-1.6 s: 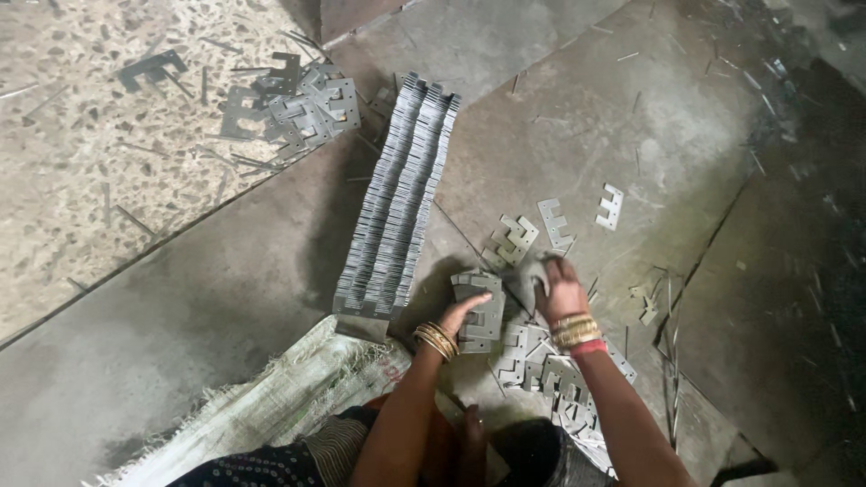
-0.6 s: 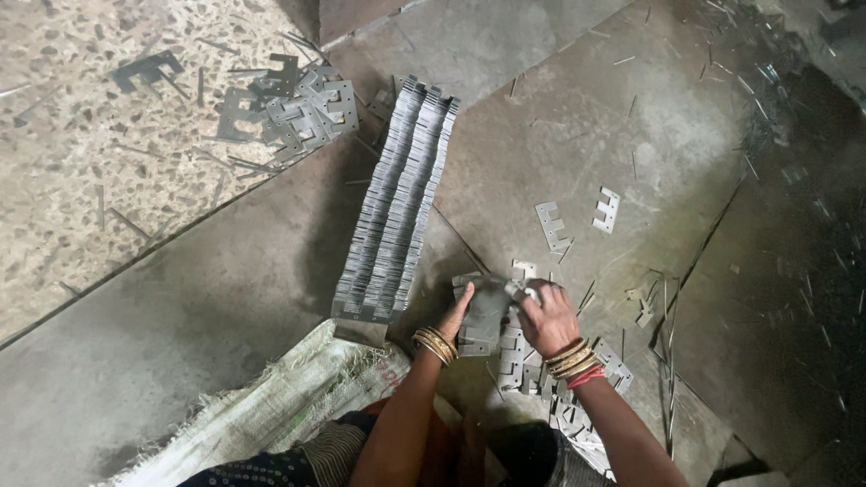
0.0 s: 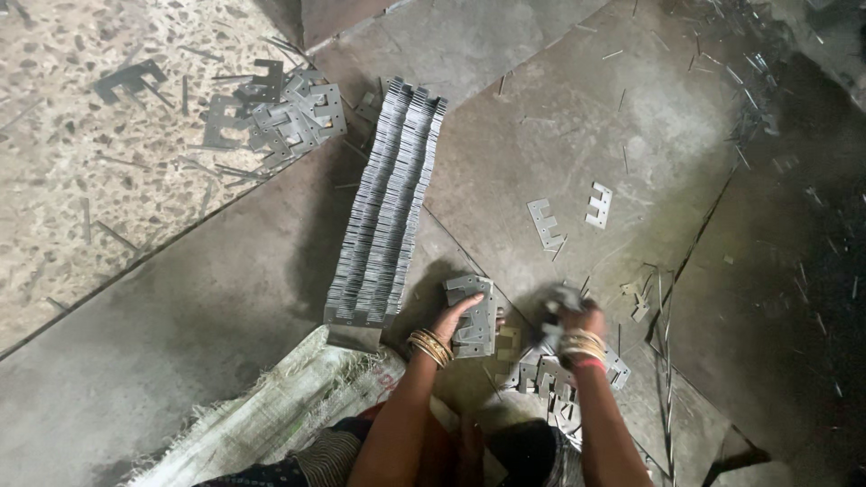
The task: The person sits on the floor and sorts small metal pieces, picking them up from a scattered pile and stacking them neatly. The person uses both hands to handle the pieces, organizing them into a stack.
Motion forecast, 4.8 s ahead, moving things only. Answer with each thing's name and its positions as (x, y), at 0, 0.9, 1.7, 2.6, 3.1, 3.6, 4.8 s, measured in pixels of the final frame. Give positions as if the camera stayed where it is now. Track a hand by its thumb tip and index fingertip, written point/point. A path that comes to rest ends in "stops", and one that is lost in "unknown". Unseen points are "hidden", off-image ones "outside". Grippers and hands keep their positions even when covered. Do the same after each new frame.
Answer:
bundle of E-shaped metal plates: (471, 317) (473, 309) (474, 318) (469, 306) (472, 311) (474, 313) (457, 295)
grey E-shaped metal plate: (545, 223) (543, 208) (497, 320) hidden hidden hidden hidden
dark E-shaped metal plate: hidden hidden hidden hidden (574, 299) (548, 291) hidden
left hand: (478, 298)/(489, 299) (485, 297)/(489, 298) (482, 296)/(492, 290) (477, 292)/(490, 295) (476, 296)/(490, 299) (484, 292)/(492, 293) (476, 284)/(484, 274)
right hand: (557, 305)/(578, 297) (540, 221)/(548, 203) (526, 313)/(516, 302) (586, 232)/(589, 203) (579, 308)/(580, 286) (548, 294)/(553, 280) (519, 406)/(515, 385)

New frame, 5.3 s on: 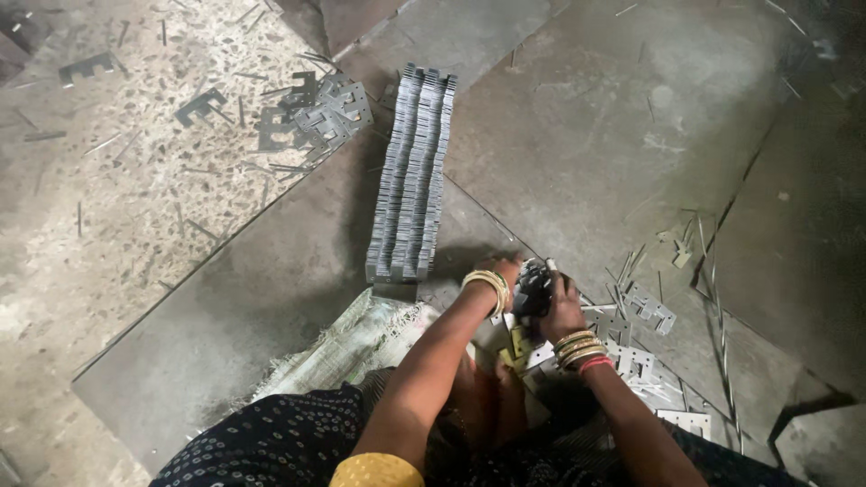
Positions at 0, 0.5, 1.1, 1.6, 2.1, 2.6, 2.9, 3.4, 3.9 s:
bundle of E-shaped metal plates: (533, 287) (531, 295) (528, 291) (510, 285) (507, 282) (510, 291) (495, 281) (506, 278) (508, 279)
left hand: (505, 299)/(515, 255) (504, 311)/(514, 255) (496, 312)/(510, 255) (503, 275)/(487, 247) (519, 289)/(494, 251) (497, 328)/(504, 270) (494, 264)/(481, 264) (477, 235)/(497, 236) (482, 233)/(497, 233)
right hand: (537, 311)/(555, 265) (553, 357)/(537, 331) (554, 329)/(537, 297) (528, 318)/(556, 268) (521, 307)/(541, 261) (520, 310)/(527, 261) (517, 302)/(528, 259) (514, 307)/(542, 247) (514, 307)/(539, 256)

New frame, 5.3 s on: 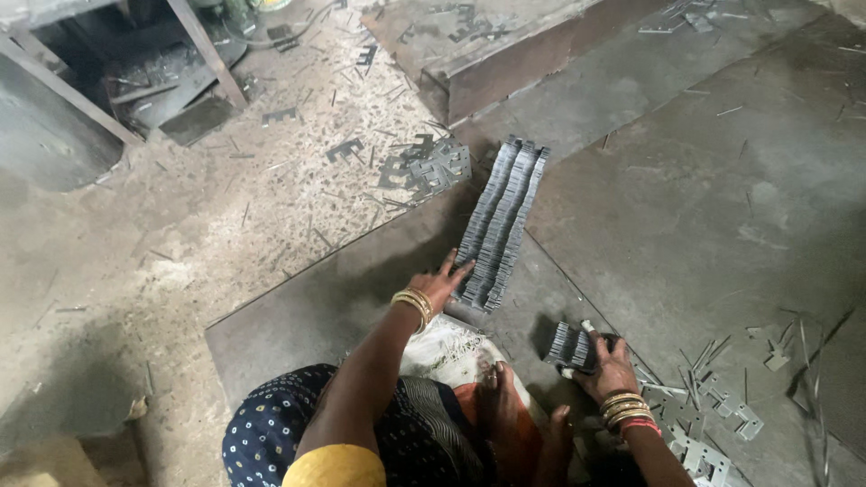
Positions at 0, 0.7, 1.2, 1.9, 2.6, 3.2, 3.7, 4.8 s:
bundle of E-shaped metal plates: (575, 348) (570, 339) (568, 342) (484, 302) (451, 295) (457, 305) (456, 306) hidden
left hand: (448, 299)/(472, 260) (447, 300)/(464, 254) (447, 301)/(449, 251) (439, 295)/(438, 247) (436, 272)/(428, 268) (447, 291)/(432, 274) (440, 279)/(431, 269) (450, 283)/(442, 269)
right hand: (572, 375)/(590, 328) (569, 377)/(581, 330) (555, 374)/(576, 337) (479, 323)/(491, 292) (452, 319)/(463, 278) (448, 327)/(464, 270) (460, 310)/(501, 273) (440, 345)/(457, 289)

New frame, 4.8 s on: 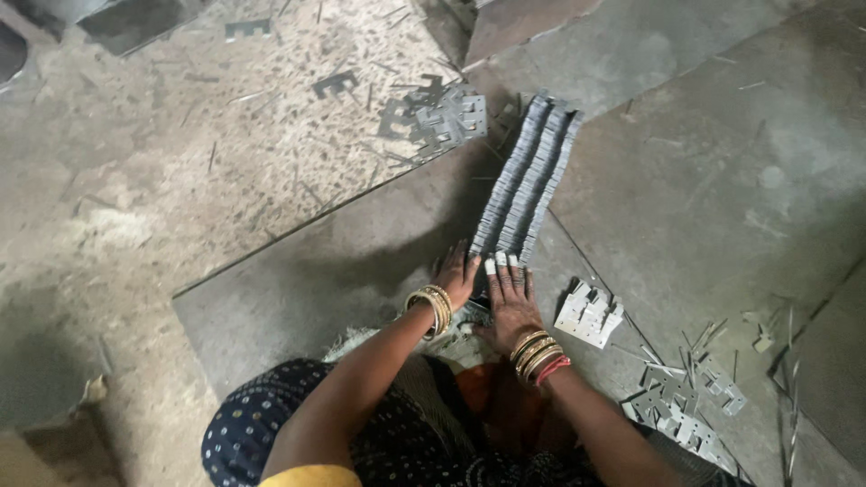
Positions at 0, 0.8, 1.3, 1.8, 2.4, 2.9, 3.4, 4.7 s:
small stack of E-shaped metal plates: (589, 314) (583, 311) (571, 325) (495, 296) (481, 296) (498, 298) (494, 299) hidden
left hand: (477, 259)/(463, 240) (474, 258)/(471, 244) (476, 255)/(466, 236) (479, 254)/(473, 230) (463, 250)/(449, 240) (482, 281)/(456, 256) (479, 281)/(455, 260) (468, 285)/(464, 294)
right hand: (472, 331)/(493, 270) (586, 330)/(601, 288) (569, 328)/(568, 313) (503, 316)/(510, 292) (485, 317)/(492, 280) (521, 294)/(515, 281) (508, 299)/(518, 286) (536, 278)/(546, 269)

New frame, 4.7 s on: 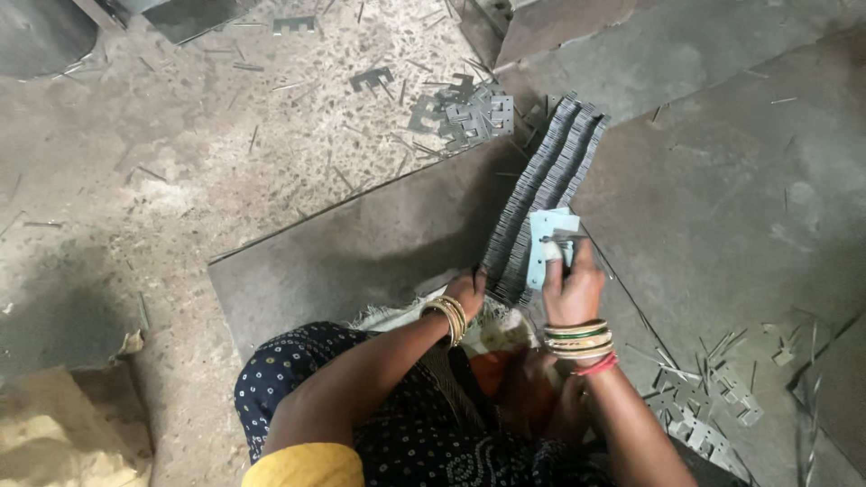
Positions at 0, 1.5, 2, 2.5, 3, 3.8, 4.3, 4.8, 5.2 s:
thin bunch of E-shaped metal plates: (552, 245) (586, 288) (550, 292) (583, 306) (601, 306) (598, 310) (522, 287) (499, 289) (498, 286)
left hand: (484, 270)/(479, 280) (484, 269)/(480, 276) (485, 268)/(484, 256) (484, 283)/(457, 264) (477, 290)/(463, 272) (474, 282)/(470, 278) (475, 279)/(474, 273) (475, 276)/(475, 271) (496, 276)/(476, 273)
right hand: (551, 260)/(561, 252) (582, 277)/(588, 278) (539, 292)/(542, 296) (587, 316)/(596, 302) (591, 325)/(618, 304) (590, 330)/(621, 314) (541, 293)/(539, 279) (503, 302)/(505, 287) (497, 302)/(498, 278)

